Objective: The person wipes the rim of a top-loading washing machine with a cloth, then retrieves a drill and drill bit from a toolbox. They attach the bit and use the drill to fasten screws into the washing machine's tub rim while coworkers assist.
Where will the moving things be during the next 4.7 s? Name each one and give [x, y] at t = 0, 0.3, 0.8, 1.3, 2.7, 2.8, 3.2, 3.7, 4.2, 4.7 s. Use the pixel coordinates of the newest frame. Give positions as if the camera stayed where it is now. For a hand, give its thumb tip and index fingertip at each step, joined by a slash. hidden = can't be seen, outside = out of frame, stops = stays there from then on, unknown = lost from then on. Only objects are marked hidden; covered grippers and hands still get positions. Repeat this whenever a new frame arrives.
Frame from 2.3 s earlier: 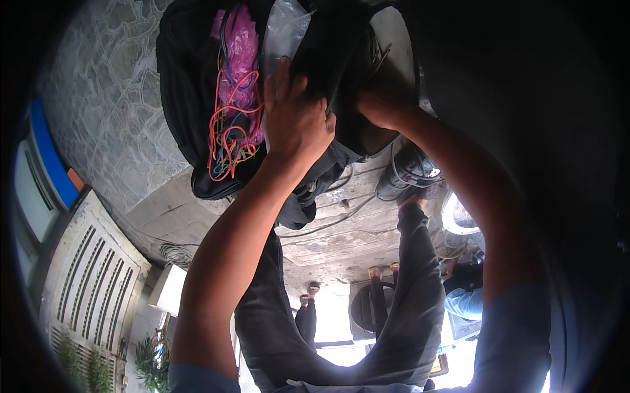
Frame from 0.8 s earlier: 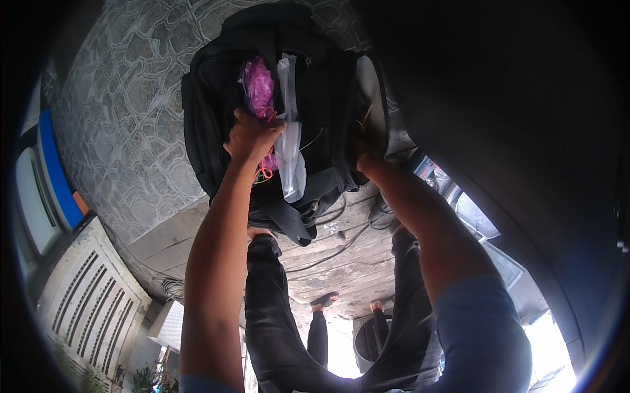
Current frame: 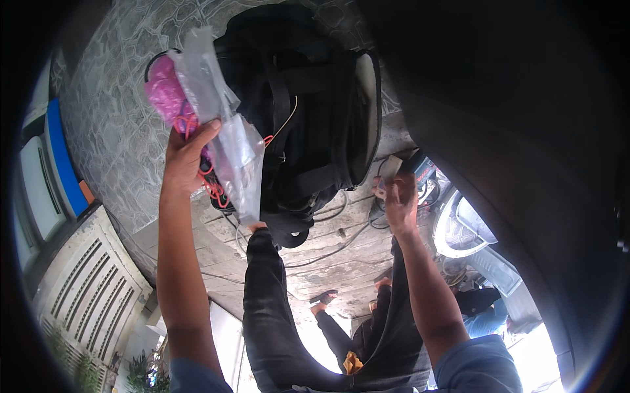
bundle of pink and clear plastic bags with wires: [202, 118] [250, 108] [356, 91] [361, 95] [361, 106] [359, 107] [371, 108] stops
small clear plastic drill bit case: [388, 174] [401, 167] [399, 159] [397, 151] [338, 182] [329, 181] [371, 204] hidden hidden hidden
left hand: [218, 123]/[212, 109] [276, 103]/[262, 81] [357, 122]/[335, 102] [379, 124]/[363, 111] [336, 141]/[348, 125] [331, 143]/[335, 137] [347, 177]/[354, 157] unknown
right hand: [387, 178]/[392, 176] [404, 169]/[401, 169] [376, 137]/[397, 131] [384, 153]/[397, 154] [330, 192]/[337, 178] [324, 192]/[332, 179] [362, 219]/[370, 217] unknown

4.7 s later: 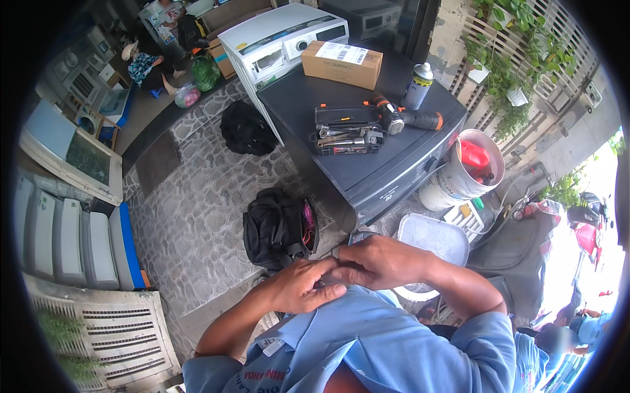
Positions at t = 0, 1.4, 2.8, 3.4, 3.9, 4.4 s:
small clear plastic drill bit case: [330, 272] [327, 251] hidden hidden hidden [342, 258]
left hand: [340, 286]/[341, 268] [348, 264]/[338, 247] [317, 242]/[305, 220] [320, 249]/[304, 225] [331, 258]/[325, 234] [346, 256]/[337, 225]
right hand: [340, 278]/[352, 266] [337, 253]/[349, 252] [314, 236]/[318, 243] [315, 238]/[319, 250] [328, 249]/[331, 257] [333, 239]/[333, 254]

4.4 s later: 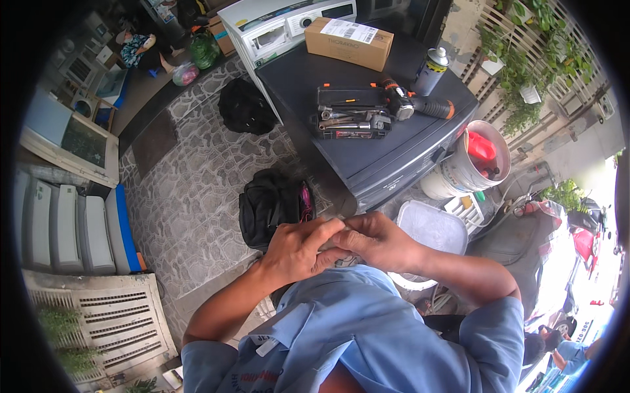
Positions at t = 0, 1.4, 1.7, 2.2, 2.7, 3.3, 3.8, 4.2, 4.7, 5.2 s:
small clear plastic drill bit case: [343, 257] hidden [333, 181] [336, 148] stops
gold drill bit: hidden hidden [392, 179] [406, 169] [383, 188] [353, 175] [353, 174] [375, 174] [382, 169] [383, 168]
gold drill bit: hidden hidden hidden hidden [377, 190] [347, 180] [347, 178] [368, 176] [377, 171] [377, 170]
left hand: [346, 253]/[339, 219] [328, 214]/[337, 173] [329, 192]/[340, 172] [383, 187]/[384, 164] [374, 194]/[383, 181] [328, 178]/[345, 165] [338, 177]/[343, 178] [371, 179]/[371, 173] [377, 177]/[383, 164] [376, 176]/[386, 161]
right hand: [333, 235]/[332, 250] [348, 210]/[351, 206] [407, 185]/[408, 183] [433, 183]/[423, 190] [443, 203]/[403, 204] [435, 207]/[401, 205] [428, 206]/[400, 204] [429, 204]/[404, 196] [427, 196]/[404, 186] [429, 194]/[404, 185]

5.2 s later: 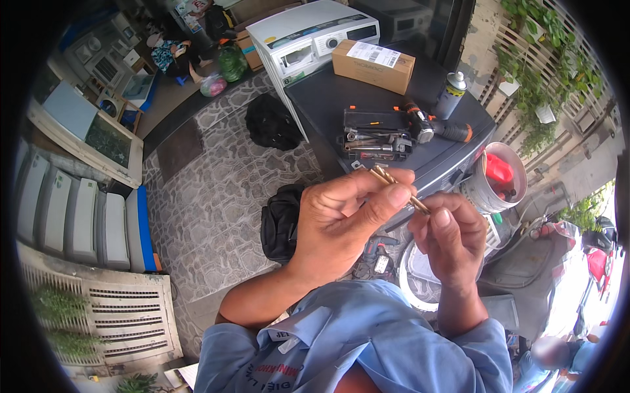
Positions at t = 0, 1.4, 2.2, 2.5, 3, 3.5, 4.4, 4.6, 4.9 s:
small clear plastic drill bit case: [356, 165] [367, 183] [360, 183] [362, 184] [362, 183] [363, 186] [396, 213] [395, 217] [391, 221]
small translucent case cap: [382, 169] [382, 169] [393, 189] [385, 194] [384, 190] [382, 193] [411, 225] [409, 228] [404, 231]
gold drill bit: [402, 190] [343, 179] hidden hidden hidden hidden [368, 195] [365, 198] [361, 202]
left hand: [396, 196]/[405, 183] [356, 178]/[349, 181] [344, 174]/[344, 177] [344, 174]/[344, 177] [344, 174]/[345, 177] [344, 174]/[346, 176] [371, 201]/[374, 203] [369, 205]/[372, 208] [366, 208]/[368, 210]
right hand: [441, 213]/[420, 204] [381, 189]/[384, 183] [394, 196]/[395, 183] [385, 202]/[388, 189] [382, 197]/[386, 185] [381, 201]/[383, 186] [447, 174]/[389, 189] [446, 177]/[388, 195] [429, 179]/[384, 198]

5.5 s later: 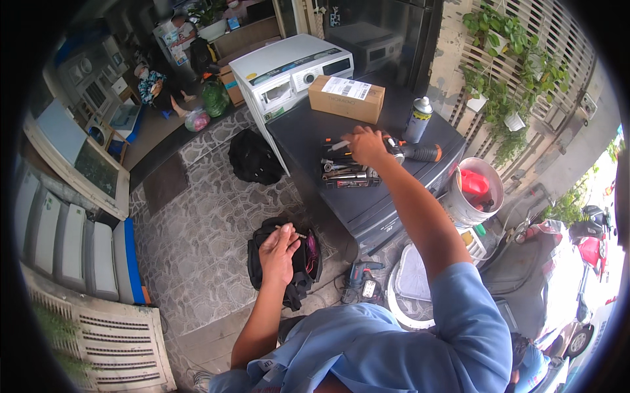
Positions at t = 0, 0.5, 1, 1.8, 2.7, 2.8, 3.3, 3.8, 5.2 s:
gold drill bit: [306, 236] [280, 243] [260, 234] outside hidden hidden hidden hidden hidden
black and orange cordless drill: [406, 151] [392, 150] [415, 153] outside hidden hidden hidden hidden hidden
left hand: [284, 228]/[288, 227] [257, 241]/[263, 237] [237, 250]/[251, 232] outside unknown
right hand: [354, 149]/[345, 138] [412, 159]/[400, 136] [429, 180]/[424, 150] outside outside outside unknown

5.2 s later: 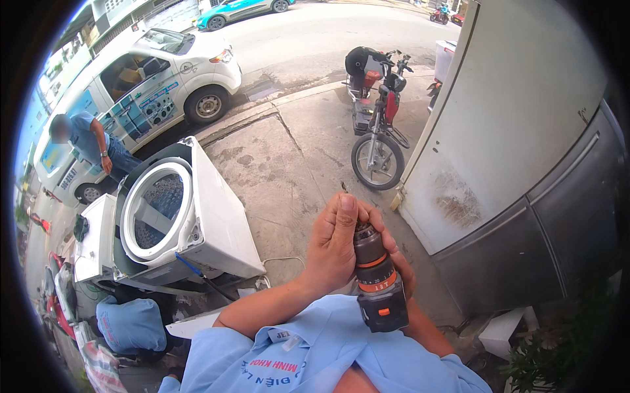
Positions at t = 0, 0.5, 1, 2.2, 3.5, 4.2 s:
gold drill bit: [345, 188] [292, 90] [247, 63] [189, 85] hidden hidden
black and orange cordless drill: [378, 280] [334, 119] [276, 73] [206, 68] [152, 104] [137, 114]
left hand: [342, 199]/[362, 219] [290, 83]/[306, 90] [243, 57]/[254, 59] [180, 60]/[180, 60] [160, 107]/[156, 109] [146, 120]/[141, 122]
right hand: [379, 257]/[371, 248] [337, 117]/[323, 126] [281, 90]/[280, 79] [210, 82]/[204, 80] [159, 93]/[147, 106] [145, 101]/[136, 117]

